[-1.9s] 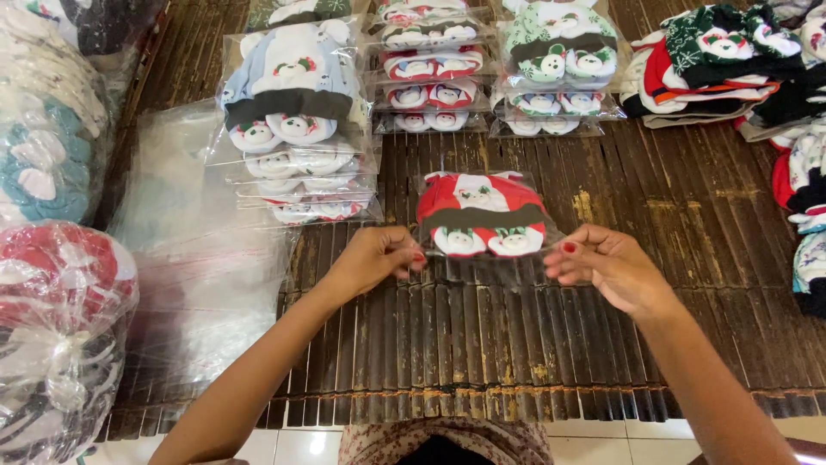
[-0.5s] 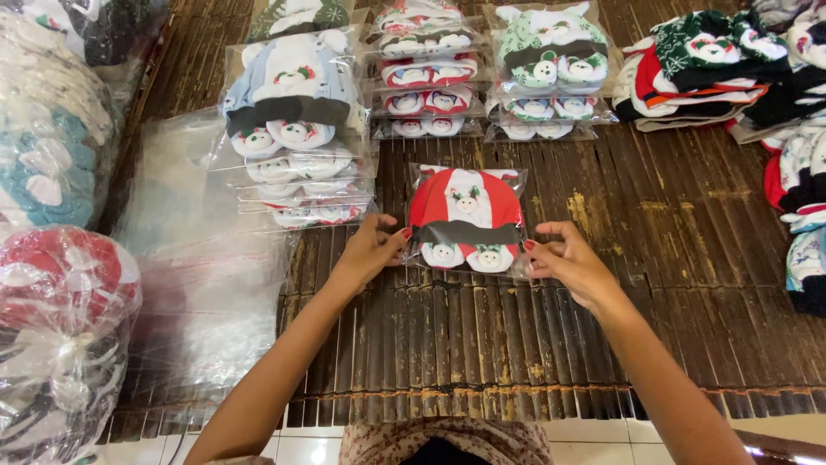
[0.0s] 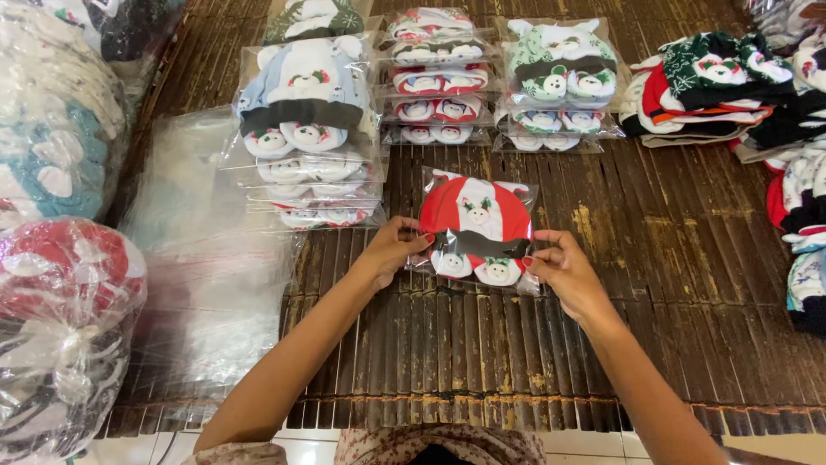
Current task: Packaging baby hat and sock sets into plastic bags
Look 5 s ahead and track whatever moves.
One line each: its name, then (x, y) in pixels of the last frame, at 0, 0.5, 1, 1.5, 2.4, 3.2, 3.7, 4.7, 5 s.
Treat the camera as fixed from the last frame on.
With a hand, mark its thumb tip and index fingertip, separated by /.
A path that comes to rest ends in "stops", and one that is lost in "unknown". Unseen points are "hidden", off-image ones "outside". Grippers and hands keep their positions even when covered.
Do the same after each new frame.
bagged red hat and sock set: (476, 229) (479, 226) (488, 223) (459, 192) (448, 180) (448, 126) (451, 122) (448, 128) (448, 128)
stack of bagged red and white sets: (436, 76) (436, 76) (436, 76) (436, 76) (440, 75) (439, 39) stops
stack of bagged sets with mint green hat: (559, 83) (559, 83) (559, 83) (559, 83) (560, 87) (553, 51) stops
stack of unbagged baby hats: (706, 93) (706, 93) (706, 93) (706, 93) (706, 93) (706, 93) (706, 93) (701, 103) (722, 190)
dark green snowflake bear hat: (724, 70) (724, 70) (724, 70) (724, 70) (724, 70) (724, 70) (724, 70) (713, 92) (727, 172)
green bear baby sock: (767, 59) (767, 59) (767, 59) (767, 59) (767, 59) (767, 59) (767, 59) (752, 78) (777, 164)
green bear baby sock: (718, 62) (718, 62) (718, 62) (718, 62) (718, 62) (718, 62) (718, 62) (714, 87) (729, 167)
left hand: (431, 237)/(421, 225) (435, 239)/(423, 221) (445, 245)/(438, 227) (447, 260)/(487, 224) (455, 227)/(489, 201) (458, 167)/(484, 147) (460, 161)/(487, 140) (490, 265)/(493, 234) (492, 265)/(492, 236)
right hand: (523, 261)/(537, 235) (532, 259)/(541, 236) (532, 250)/(547, 226) (500, 221)/(513, 196) (554, 141)/(582, 132) (546, 106)/(565, 96) (551, 130)/(566, 108) (621, 142)/(627, 141) (623, 224)/(630, 226)

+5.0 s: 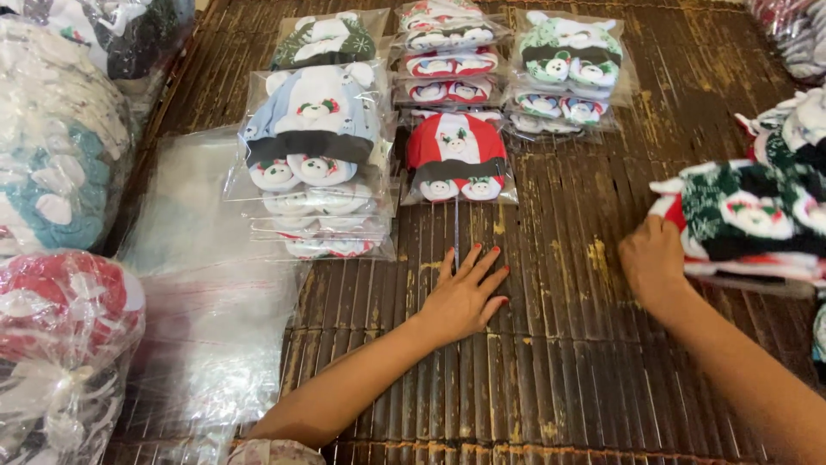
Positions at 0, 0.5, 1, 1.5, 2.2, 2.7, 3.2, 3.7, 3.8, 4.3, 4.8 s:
stack of unbagged baby hats: (749, 229) (783, 323) (780, 326) (779, 339) stops
dark green snowflake bear hat: (755, 212) (801, 310) (797, 305) outside (490, 340) (482, 340) (475, 332) (478, 328) stops
green bear baby sock: (809, 204) outside hidden hidden (518, 328) (578, 294) (593, 298) stops
green bear baby sock: (756, 205) (812, 307) hidden hidden (468, 333) (456, 317) (454, 315) (537, 268) (539, 272) (470, 360) (455, 360)
left hand: (501, 299)/(501, 269) (500, 302)/(501, 272) (496, 300)/(498, 271) (504, 295)/(516, 280) (454, 302)/(458, 263) (437, 279)/(437, 244) (433, 287)/(441, 277) (453, 358)/(457, 335) (448, 342)/(452, 334) (445, 324)/(452, 316) (465, 350)/(465, 347)
right hand: (639, 254)/(646, 255) (668, 342)/(664, 323) (767, 377)/(780, 298) outside (526, 308)/(538, 302) (590, 279)/(590, 265) (457, 350)/(452, 312) (550, 278)/(559, 259) (554, 273)/(557, 260) (480, 392)/(481, 375) (452, 381)/(453, 361)

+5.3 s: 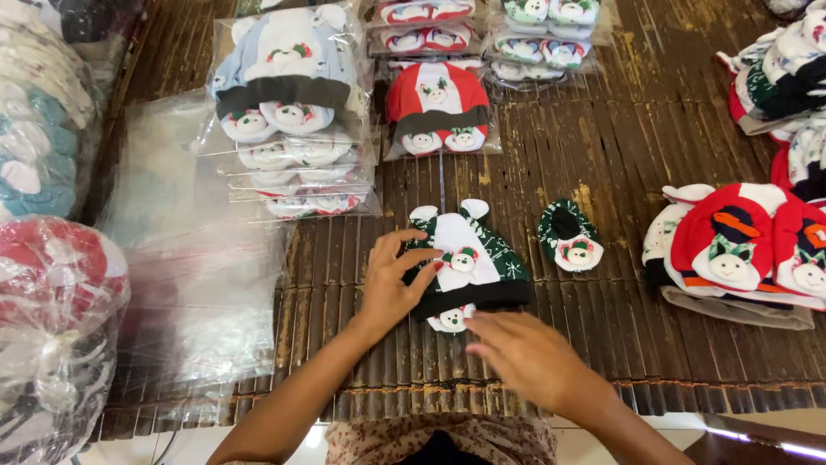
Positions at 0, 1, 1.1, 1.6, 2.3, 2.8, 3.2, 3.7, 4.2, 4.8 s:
green bear baby sock: (569, 236) (569, 236) (569, 236) (566, 235) (537, 261) (497, 287) (495, 307) stops
left hand: (437, 269)/(440, 256) (443, 276)/(450, 252) (445, 279)/(450, 253) (460, 292)/(464, 259) (466, 277)/(467, 276) (475, 282)/(477, 276) (472, 305)/(484, 281) (458, 309)/(483, 285) (434, 314)/(464, 289) (421, 302)/(454, 288)
right hand: (473, 345)/(463, 315) (457, 347)/(448, 333) (456, 347)/(447, 334) (559, 283)/(555, 246) (539, 286)/(534, 272) (487, 318)/(478, 297) (503, 340)/(505, 299) (487, 340)/(485, 312) (495, 340)/(490, 321) (449, 342)/(440, 323)

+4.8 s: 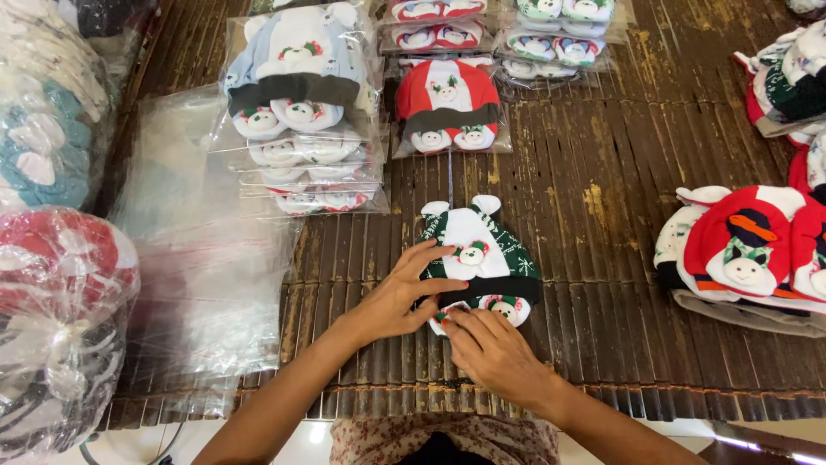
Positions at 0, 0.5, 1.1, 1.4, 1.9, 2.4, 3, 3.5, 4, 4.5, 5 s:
green bear baby sock: (505, 307) (499, 308) (499, 308) (501, 308) (493, 314) (491, 312) (488, 313) (501, 311) stops
clear plastic bag: hidden hidden hidden hidden hidden hidden (200, 268) (381, 252) (469, 173) (457, 170) (447, 172)
left hand: (429, 300)/(462, 286) (433, 304)/(456, 293) (424, 335)/(446, 314) (444, 307)/(449, 300) (446, 304)/(455, 299) (278, 255)/(280, 246) (174, 248)/(176, 240) (445, 326)/(443, 325) (455, 255)/(462, 252) (454, 240)/(460, 234) (452, 240)/(451, 239)
right hand: (456, 340)/(447, 321) (501, 320)/(496, 304) (511, 332)/(504, 309) (525, 306)/(519, 288) (483, 308)/(474, 284) (483, 305)/(473, 279) (482, 307)/(474, 281) (520, 322)/(489, 277) (543, 225)/(536, 224) (512, 251)/(511, 249) (450, 259)/(474, 233)

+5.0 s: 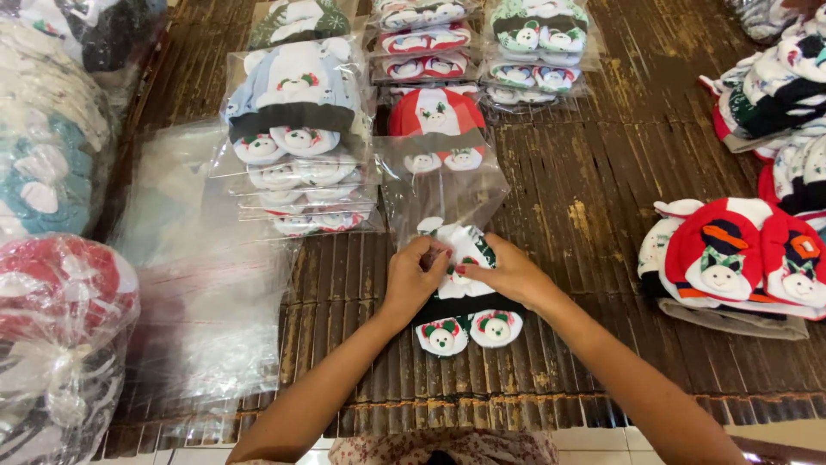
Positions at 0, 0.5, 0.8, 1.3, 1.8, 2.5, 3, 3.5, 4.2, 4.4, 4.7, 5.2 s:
dark green snowflake bear hat: (465, 271) (497, 315) (492, 306) (494, 310) (495, 299) (495, 299) (496, 298) (488, 256) (495, 248) (485, 253) (488, 252) (479, 258)
green bear baby sock: (496, 324) (538, 367) (533, 359) (529, 364) (530, 358) (527, 357) (528, 350) (529, 290) (542, 282) (536, 283) (541, 278) (534, 283)
green bear baby sock: (441, 335) (482, 372) (480, 369) (480, 368) (475, 362) (473, 363) (473, 362) (491, 322) (503, 313) (501, 313) hidden hidden
clear plastic bag: (440, 191) (450, 199) (452, 213) (456, 209) (471, 206) (466, 216) (464, 216) (463, 222) (473, 239) (476, 247) (482, 255) (480, 265)
left hand: (446, 257)/(446, 256) (454, 260)/(469, 252) (451, 282)/(471, 271) (465, 262)/(478, 257) (509, 280)/(520, 258) (487, 289)/(501, 260) (485, 289)/(500, 261) (488, 278)/(506, 245) (491, 289)/(513, 251) (503, 294)/(527, 256) (518, 336)/(551, 284) (519, 340)/(547, 295)
right hand: (446, 276)/(468, 250) (519, 317)/(519, 284) (496, 297)/(512, 267) (477, 304)/(471, 280) (471, 303)/(471, 282) (528, 318)/(529, 303) (521, 320)/(530, 301) (556, 265)/(542, 264) (510, 282)/(514, 273) (513, 293)/(512, 286) (516, 315)/(516, 298) (525, 348)/(540, 298)

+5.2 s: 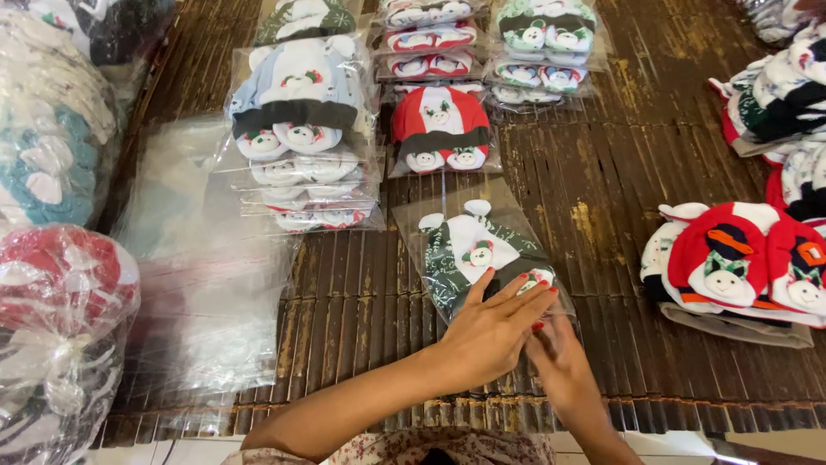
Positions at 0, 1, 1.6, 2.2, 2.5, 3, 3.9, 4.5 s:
dark green snowflake bear hat: (480, 256) (474, 234) stops
green bear baby sock: (536, 282) (516, 275) (517, 274) (512, 278) (497, 285) stops
green bear baby sock: hidden (458, 296) (464, 298) (464, 295) (445, 289) (444, 288) (443, 276) (445, 280)
clear plastic bag: (481, 262) (475, 259) (478, 264) (478, 264) (468, 267) (470, 266) (469, 241) (473, 242)
left hand: (518, 339)/(549, 294) (521, 341)/(547, 310) (475, 262)/(487, 248) (433, 303)/(430, 303) (403, 291)/(403, 289) (409, 308)/(408, 309) (401, 286)/(410, 283) (404, 301)/(407, 293)
right hand: (525, 347)/(541, 297) (479, 368)/(481, 335) (467, 319)/(477, 275) (558, 275)/(554, 286) (547, 298)/(542, 305) (544, 304)/(539, 312) (536, 300)/(529, 298) (540, 300)/(536, 299)

